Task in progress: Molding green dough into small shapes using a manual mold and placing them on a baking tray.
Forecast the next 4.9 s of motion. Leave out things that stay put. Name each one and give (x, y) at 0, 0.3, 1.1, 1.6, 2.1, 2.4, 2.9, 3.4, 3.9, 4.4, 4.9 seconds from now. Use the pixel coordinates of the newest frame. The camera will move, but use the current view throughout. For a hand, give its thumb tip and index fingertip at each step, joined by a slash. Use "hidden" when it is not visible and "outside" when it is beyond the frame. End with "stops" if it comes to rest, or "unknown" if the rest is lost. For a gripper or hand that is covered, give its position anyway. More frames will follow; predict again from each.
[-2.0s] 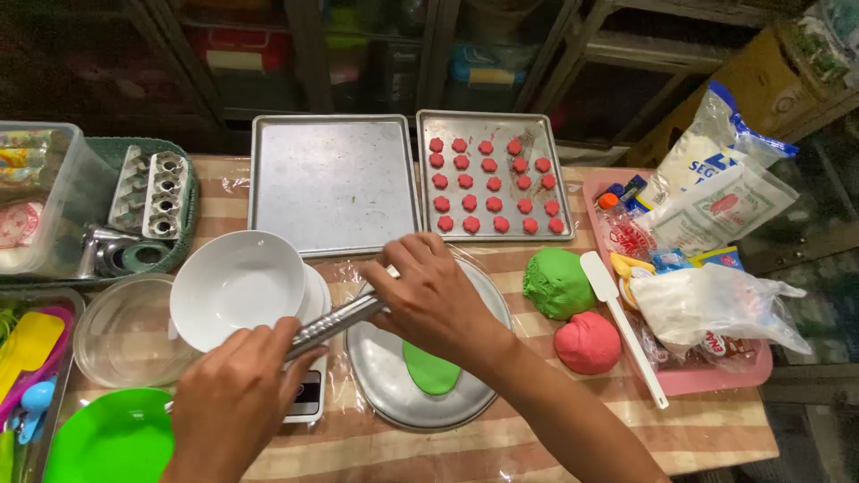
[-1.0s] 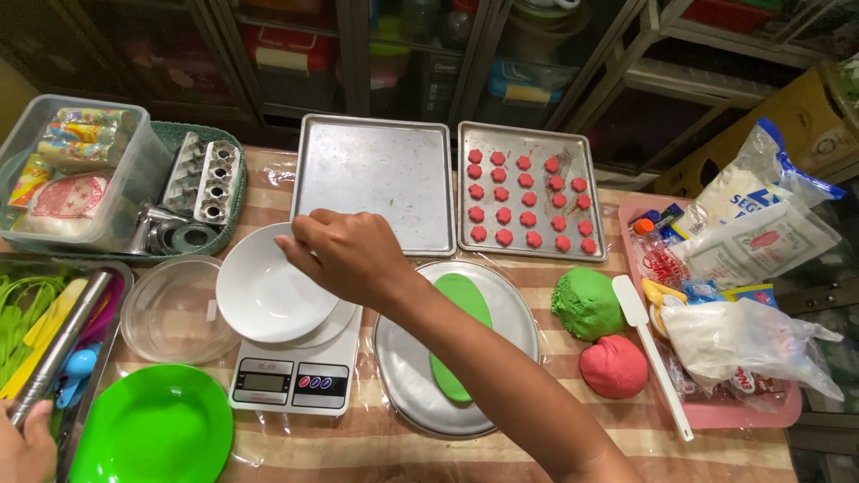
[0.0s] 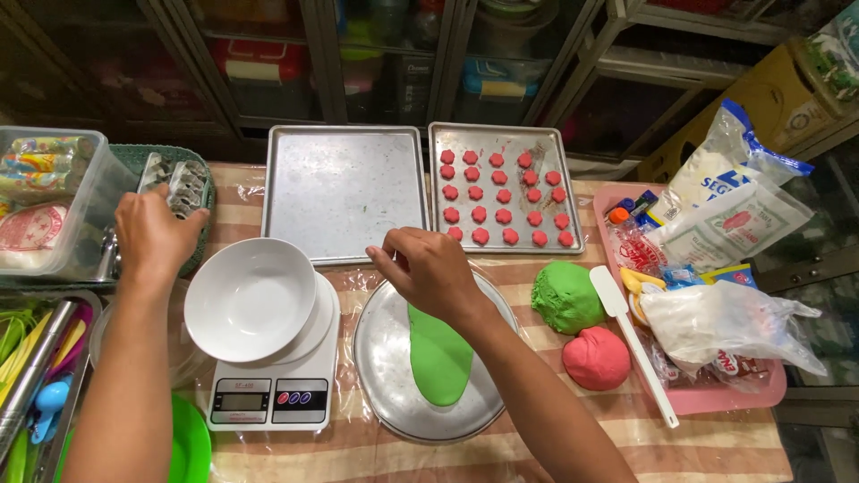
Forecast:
four-flower cookie mold with black handle: (184, 196) (243, 183) (415, 311) (213, 344) (78, 396) (82, 397) (231, 344) (392, 329) (406, 246) (425, 248) (429, 249)
left hand: (207, 215)/(160, 188) (241, 218)/(220, 165) (399, 340)/(398, 284) (218, 383)/(195, 321) (113, 419)/(72, 380) (119, 418)/(76, 380) (254, 379)/(234, 312) (374, 364)/(382, 305) (382, 287)/(391, 228) (409, 281)/(421, 239) (417, 287)/(415, 231)
right hand: (371, 251)/(394, 266) (377, 244)/(388, 236) (442, 318)/(438, 268) (315, 393)/(308, 381) outside/(146, 460) outside/(160, 459) (329, 383)/(300, 341) (449, 343)/(437, 304) (465, 275)/(438, 254) (472, 266)/(452, 262) (461, 284)/(427, 269)

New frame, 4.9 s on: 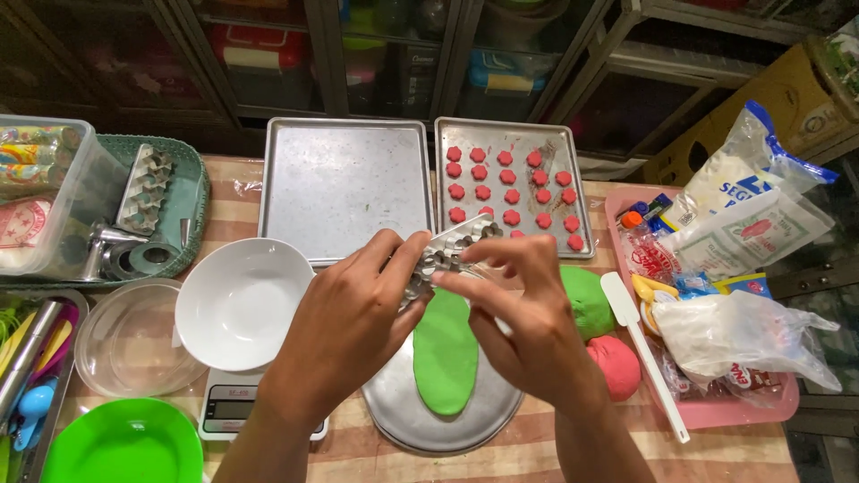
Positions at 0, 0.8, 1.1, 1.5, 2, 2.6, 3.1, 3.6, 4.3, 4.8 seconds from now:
four-flower cookie mold with black handle: (446, 259) (446, 255) (448, 245) (440, 239) (428, 252) (438, 229) (426, 244) (431, 254) (422, 228) (422, 235)
left hand: (426, 294)/(426, 235) (421, 290)/(429, 232) (412, 263)/(434, 226) (427, 278)/(421, 220) (411, 276)/(413, 227) (420, 264)/(414, 212) (406, 275)/(408, 220) (407, 286)/(409, 232) (399, 261)/(399, 210) (399, 267)/(398, 215)
right hand: (474, 294)/(440, 278) (457, 298)/(425, 286) (454, 305)/(425, 290) (493, 280)/(472, 265) (508, 257)/(490, 239) (483, 265)/(475, 217) (502, 246)/(476, 240) (519, 237)/(483, 248) (466, 262)/(457, 218) (488, 245)/(470, 231)

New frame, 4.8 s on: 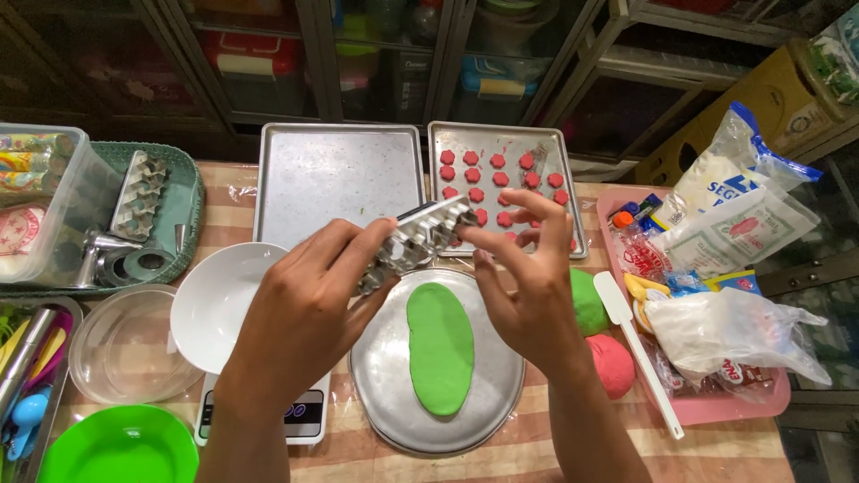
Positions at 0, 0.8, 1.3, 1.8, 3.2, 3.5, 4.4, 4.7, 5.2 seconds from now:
four-flower cookie mold with black handle: (415, 243) (430, 235) (421, 240) (422, 242) (418, 230) (408, 256) (424, 233) (427, 230) (432, 221)
left hand: (393, 275)/(391, 224) (403, 269)/(403, 217) (401, 270)/(403, 218) (385, 252)/(407, 221) (397, 265)/(396, 212) (396, 288)/(396, 229) (413, 259)/(409, 214) (408, 248)/(413, 214) (406, 239)/(414, 207)
right hand: (481, 251)/(462, 238) (472, 264)/(460, 224) (476, 241)/(446, 232) (458, 267)/(436, 255) (441, 282)/(436, 217) (486, 237)/(431, 235) (456, 251)/(428, 243) (450, 272)/(418, 260) (433, 297)/(416, 253)

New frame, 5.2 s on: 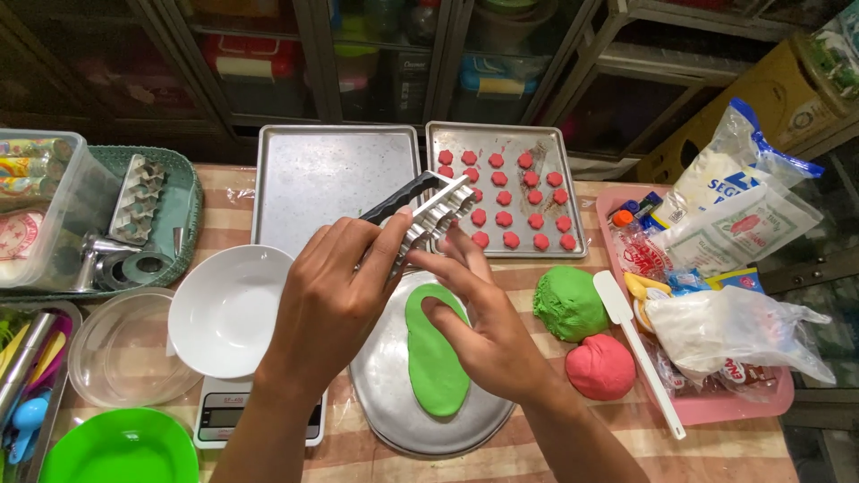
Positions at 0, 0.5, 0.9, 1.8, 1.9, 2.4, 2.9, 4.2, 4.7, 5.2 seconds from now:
four-flower cookie mold with black handle: (425, 223) (423, 233) (428, 221) (418, 243) (414, 253) (425, 230) (421, 230) (438, 234) stops
left hand: (400, 241)/(407, 209) (406, 253)/(407, 215) (405, 244)/(404, 208) (402, 273)/(401, 223) (403, 280)/(404, 232) (409, 263)/(401, 212) (399, 252)/(406, 215) (393, 257)/(413, 222) (374, 255)/(407, 214) (407, 264)/(408, 213)
right hand: (428, 299)/(411, 255) (444, 259)/(420, 250) (421, 312)/(407, 246) (446, 270)/(424, 248) (448, 264)/(421, 257) (433, 291)/(412, 272) (428, 279)/(400, 263) (408, 317)/(390, 288) (416, 302)/(395, 286) (432, 287)/(403, 268)

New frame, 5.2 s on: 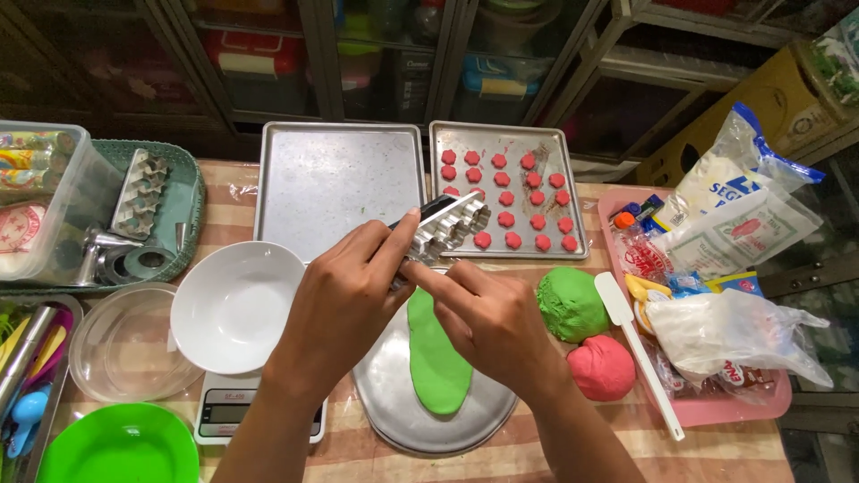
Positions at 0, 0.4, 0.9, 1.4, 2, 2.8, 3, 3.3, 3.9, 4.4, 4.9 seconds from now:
four-flower cookie mold with black handle: (439, 231) (440, 238) (438, 230) (431, 217) (436, 217) (439, 209) (439, 209) (436, 194) (411, 180) (446, 210) (432, 204)
left hand: (414, 261)/(416, 210) (404, 263)/(419, 215) (426, 265)/(411, 206) (435, 258)/(408, 204) (434, 263)/(413, 202) (434, 269)/(415, 203) (435, 269)/(415, 199) (436, 268)/(407, 190) (426, 262)/(386, 181) (450, 287)/(425, 206) (436, 279)/(411, 201)
right hand: (438, 285)/(410, 265) (415, 313)/(398, 284) (457, 273)/(457, 228) (444, 273)/(485, 195) (472, 255)/(477, 205) (478, 259)/(482, 208) (446, 277)/(446, 230) (424, 307)/(440, 224) (442, 292)/(438, 234) (449, 274)/(479, 194) (441, 290)/(446, 207)

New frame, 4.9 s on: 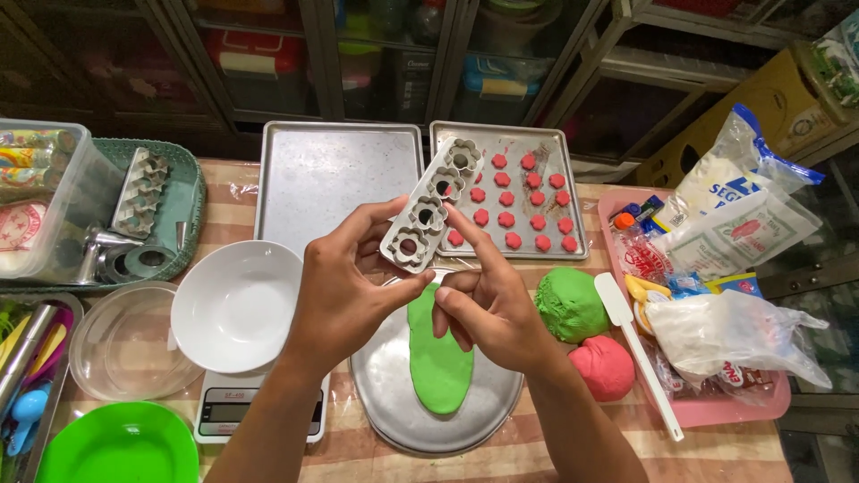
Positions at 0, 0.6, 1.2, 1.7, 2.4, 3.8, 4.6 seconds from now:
four-flower cookie mold with black handle: (432, 204) (428, 194) (405, 168) (438, 207) (452, 221) (442, 216) (436, 220)
left hand: (436, 279)/(411, 201) (428, 266)/(402, 189) (423, 234)/(375, 180) (414, 249)/(432, 212) (425, 255)/(459, 235) (412, 249)/(445, 229) (404, 253)/(438, 229)
right hand: (441, 289)/(446, 207) (421, 315)/(422, 228) (418, 337)/(416, 233) (503, 241)/(501, 198) (494, 248)/(484, 213) (472, 258)/(459, 226) (444, 285)/(429, 270)

